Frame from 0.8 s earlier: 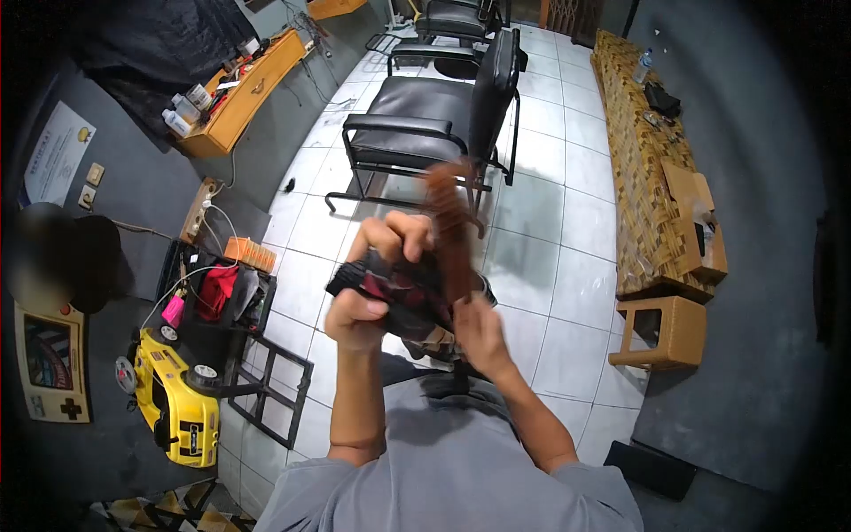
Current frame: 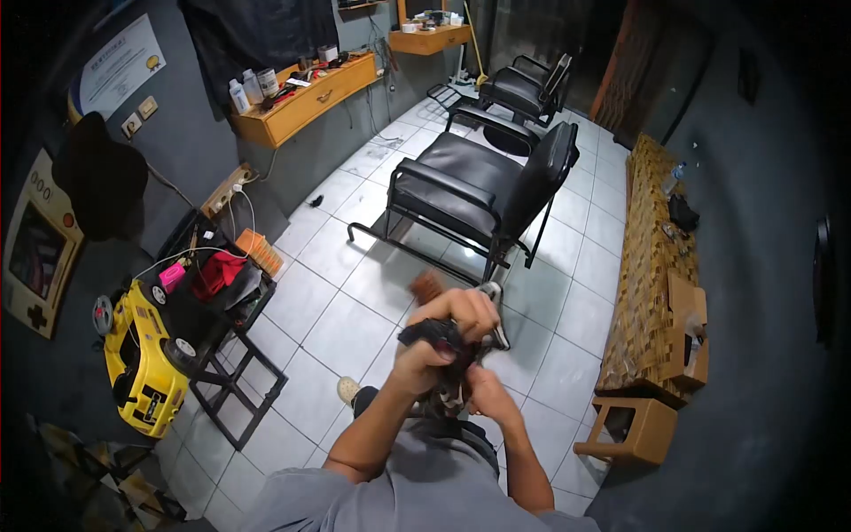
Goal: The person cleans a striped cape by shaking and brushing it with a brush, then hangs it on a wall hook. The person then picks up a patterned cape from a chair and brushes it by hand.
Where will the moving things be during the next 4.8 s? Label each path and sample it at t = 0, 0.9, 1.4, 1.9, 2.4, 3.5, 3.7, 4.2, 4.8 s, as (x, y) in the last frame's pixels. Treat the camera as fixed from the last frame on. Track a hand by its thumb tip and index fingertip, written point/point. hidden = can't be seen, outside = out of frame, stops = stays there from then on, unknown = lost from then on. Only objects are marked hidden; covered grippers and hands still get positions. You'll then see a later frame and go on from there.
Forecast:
black and red patterned cape: (449, 356) (387, 332) (361, 356) (375, 372) (387, 356) (382, 355) (401, 368) (422, 345) (424, 335)
brown wooden brush: (431, 295) (471, 298) (494, 299) (455, 398) hidden hidden (494, 299) (459, 399) (436, 377)
left hand: (447, 359)/(456, 336) (469, 333)/(422, 283) (471, 352)/(428, 309) (397, 352)/(358, 310) (448, 370)/(429, 324) (459, 280)/(397, 221) (490, 296)/(446, 236) (497, 247)/(435, 178) (473, 301)/(416, 223)
right hand: (467, 364)/(465, 393) (436, 388)/(435, 390) (500, 345)/(479, 371) (461, 399)/(476, 407) (441, 378)/(435, 379) (471, 400)/(483, 406) (507, 334)/(491, 366) (470, 402)/(482, 411) (450, 389)/(452, 399)

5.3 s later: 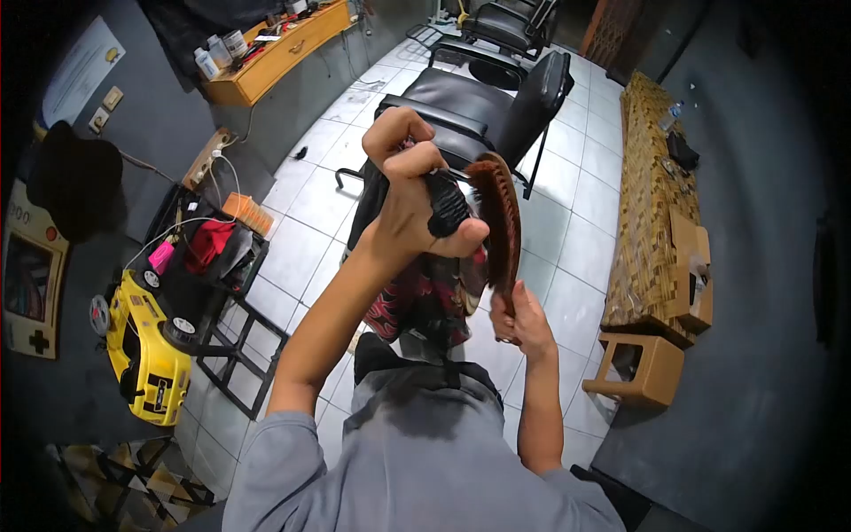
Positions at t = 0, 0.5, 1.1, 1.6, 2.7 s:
black and red patterned cape: (428, 286) (411, 280) (417, 280) (482, 273) (413, 256)
brown wooden brush: (500, 226) (472, 307) (455, 352) (507, 217) hidden
left hand: (496, 237)/(433, 148) (444, 209)/(357, 111) (441, 202)/(385, 111) (492, 302)/(483, 175) (269, 196)/(382, 165)
right hand: (523, 281)/(499, 312) (478, 349)/(490, 359) (467, 357)/(483, 368) (478, 297)/(444, 282) (469, 340)/(474, 347)

